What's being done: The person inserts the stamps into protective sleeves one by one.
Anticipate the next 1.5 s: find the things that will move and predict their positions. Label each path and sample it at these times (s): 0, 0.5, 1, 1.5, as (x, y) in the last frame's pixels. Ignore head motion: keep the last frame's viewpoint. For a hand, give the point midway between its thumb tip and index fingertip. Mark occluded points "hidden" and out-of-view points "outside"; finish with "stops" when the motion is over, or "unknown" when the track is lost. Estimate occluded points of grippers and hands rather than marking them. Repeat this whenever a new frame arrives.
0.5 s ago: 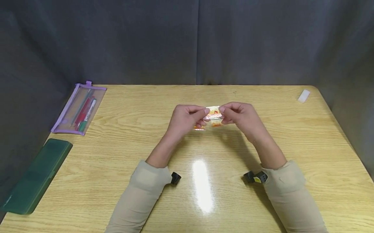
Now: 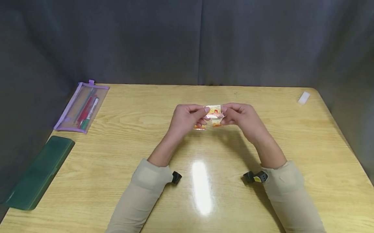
orange stamp in clear sleeve: (214, 112) (214, 116) (224, 113) (235, 120)
left hand: (209, 111) (211, 114) (217, 113) (228, 118)
right hand: (219, 111) (217, 113) (229, 112) (240, 118)

